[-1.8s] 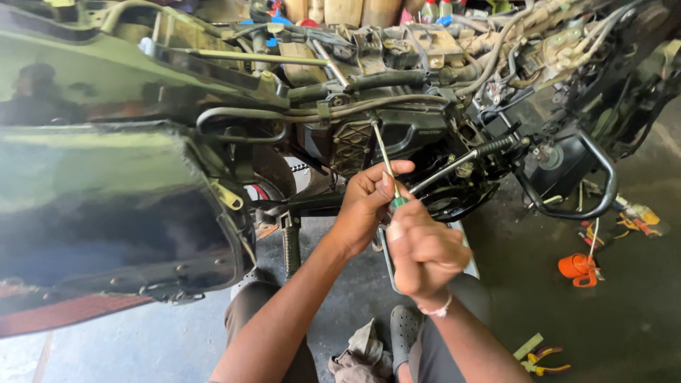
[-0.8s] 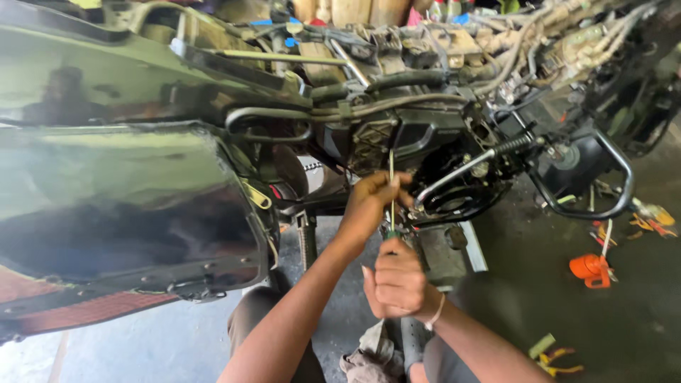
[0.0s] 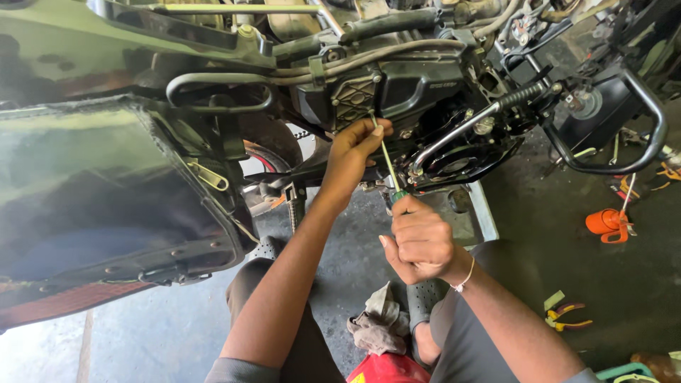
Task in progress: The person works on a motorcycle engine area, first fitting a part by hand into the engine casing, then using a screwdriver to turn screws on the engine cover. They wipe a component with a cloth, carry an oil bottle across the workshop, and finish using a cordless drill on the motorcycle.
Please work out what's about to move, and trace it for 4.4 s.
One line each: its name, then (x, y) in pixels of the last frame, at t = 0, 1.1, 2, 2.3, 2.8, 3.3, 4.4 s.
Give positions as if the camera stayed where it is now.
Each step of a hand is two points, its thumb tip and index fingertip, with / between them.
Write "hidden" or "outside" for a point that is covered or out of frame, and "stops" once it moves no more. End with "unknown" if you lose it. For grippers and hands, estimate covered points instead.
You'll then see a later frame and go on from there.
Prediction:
green-handled screwdriver: (395, 183) (385, 187) (387, 202) (389, 198) (355, 213) (342, 208) (338, 203)
left hand: (379, 128)/(389, 125) (376, 132)/(394, 145) (376, 158)/(376, 147) (378, 151)/(380, 141) (359, 153)/(364, 143) (351, 150)/(351, 140) (353, 128)/(365, 122)
right hand: (383, 233)/(417, 256) (369, 226)/(397, 259) (386, 261)/(402, 262) (383, 227)/(410, 258) (354, 253)/(381, 276) (346, 246)/(374, 271) (342, 241)/(374, 270)

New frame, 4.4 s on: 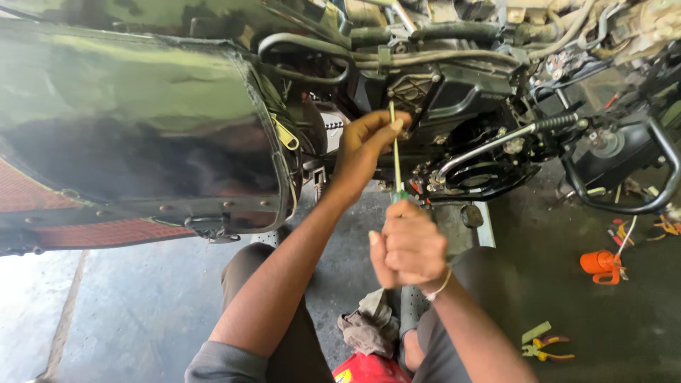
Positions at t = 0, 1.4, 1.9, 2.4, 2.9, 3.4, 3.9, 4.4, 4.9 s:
green-handled screwdriver: (398, 183) (411, 171) (429, 180) (364, 300) (335, 267) stops
grey-brown cloth rag: (364, 333) (364, 333) (364, 333) (364, 333) (359, 333) (372, 271) (449, 192) (480, 174) (472, 186)
left hand: (396, 125)/(407, 121) (400, 119)/(409, 112) (409, 125)/(417, 118) (391, 192)/(391, 188) (392, 191)/(397, 186) (403, 207)/(400, 188) (433, 228)/(432, 211) (443, 264)/(462, 212) (438, 247)/(462, 214)
right hand: (378, 226)/(405, 259) (398, 204)/(412, 238) (442, 213)/(458, 252) (361, 298)/(365, 300) (343, 324)/(341, 309) (392, 253)/(376, 239) (451, 173)/(444, 169) (482, 166)/(491, 156) (488, 171)/(474, 168)

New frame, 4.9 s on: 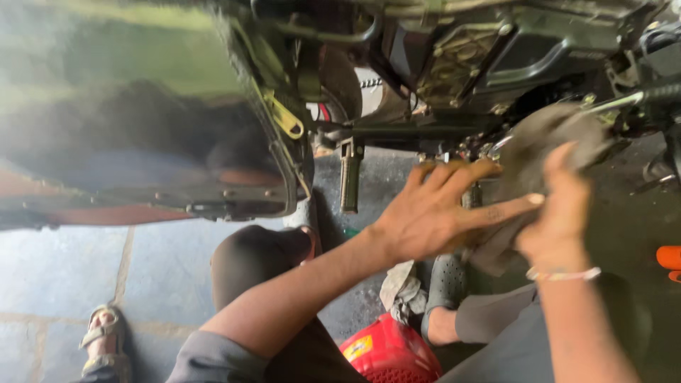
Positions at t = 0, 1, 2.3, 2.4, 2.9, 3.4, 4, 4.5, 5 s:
grey-brown cloth rag: (537, 170) (465, 217) (458, 259) (489, 241) (332, 350) (373, 332) (440, 302) hidden hidden
left hand: (481, 240)/(518, 205) (460, 189)/(449, 154) (329, 159)/(308, 125) (327, 179)/(298, 136) (344, 281)/(332, 246) (368, 216)/(376, 208) (398, 308)/(380, 262) outside/(78, 169) (118, 359)/(153, 349)
right hand: (562, 149)/(544, 142) (453, 244)/(465, 184) (426, 257)/(420, 205) (455, 232)/(449, 181) (354, 317)/(333, 284) (382, 220)/(377, 214) (454, 311)/(440, 267) outside outside

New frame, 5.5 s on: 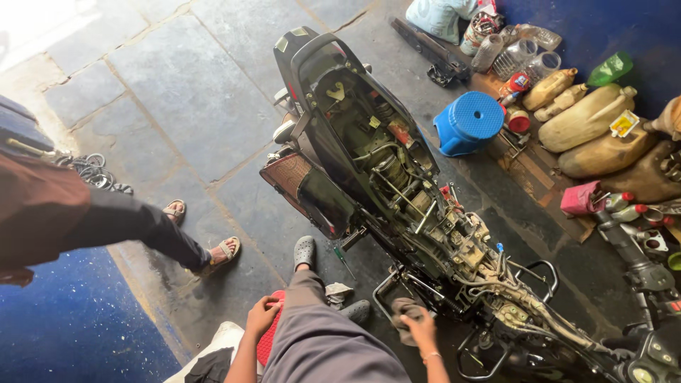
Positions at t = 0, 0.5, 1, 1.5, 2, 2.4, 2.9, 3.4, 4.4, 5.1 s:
grey-brown cloth rag: (406, 317) (376, 290) (350, 156) (338, 148) (342, 139) (362, 155) (358, 119) (331, 95) (519, 15) (480, 3)
left hand: (289, 292)/(284, 286) (261, 296)/(259, 297) (212, 232)/(214, 229) (200, 235)/(201, 236) (192, 118)/(194, 119) (190, 70)/(189, 76) outside outside (509, 29)/(511, 42) outside/(486, 4)
right hand: (391, 303)/(406, 290) (362, 280)/(374, 264) (344, 144)/(360, 142) (328, 138)/(345, 131) (340, 126)/(361, 131) (370, 142)/(385, 155) (373, 118)/(381, 125) (329, 94)/(334, 100) outside (466, 25)/(478, 16)

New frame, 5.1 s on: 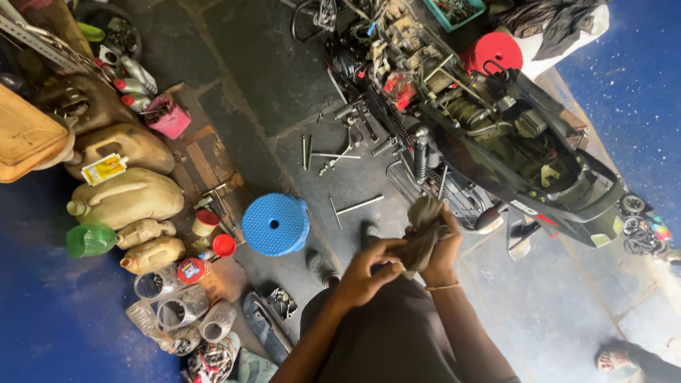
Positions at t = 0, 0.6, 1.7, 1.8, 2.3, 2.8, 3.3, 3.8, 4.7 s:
grey-brown cloth rag: (421, 234) (415, 254) (383, 262) (386, 255) (393, 260) (355, 282) (320, 260) (279, 298) hidden
left hand: (398, 270)/(401, 243) (398, 309)/(394, 257) (389, 301)/(389, 250) (391, 294)/(398, 253) (397, 305)/(398, 265) (370, 274)/(366, 257) (336, 245)/(306, 232) (289, 274)/(283, 276) (155, 83)/(151, 88)
right hand: (443, 207)/(429, 215) (431, 221)/(408, 223) (388, 249)/(383, 245) (401, 245)/(391, 240) (401, 244)/(389, 241) (378, 268)/(352, 280) (367, 276)/(367, 250) (420, 239)/(427, 232) outside

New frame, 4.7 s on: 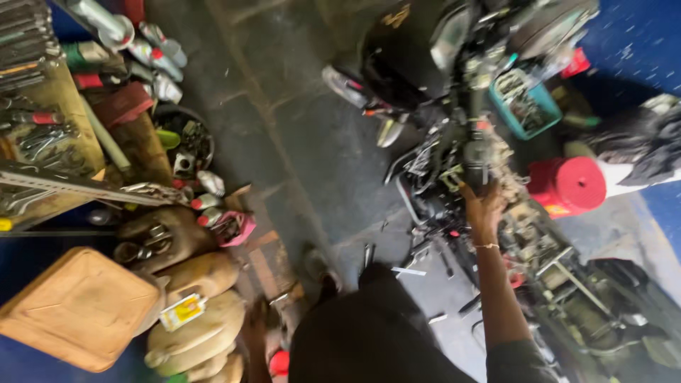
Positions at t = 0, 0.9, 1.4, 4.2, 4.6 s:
grey-brown cloth rag: hidden (207, 94) outside outside outside
yellow cordless drill: hidden (406, 56) (406, 56) outside outside
left hand: (268, 288)/(259, 283) (224, 80)/(220, 92) outside outside/(400, 22) outside
right hand: (459, 184)/(490, 171) (472, 39)/(520, 49) (468, 64)/(511, 69) (343, 125)/(339, 145) (387, 77)/(404, 91)

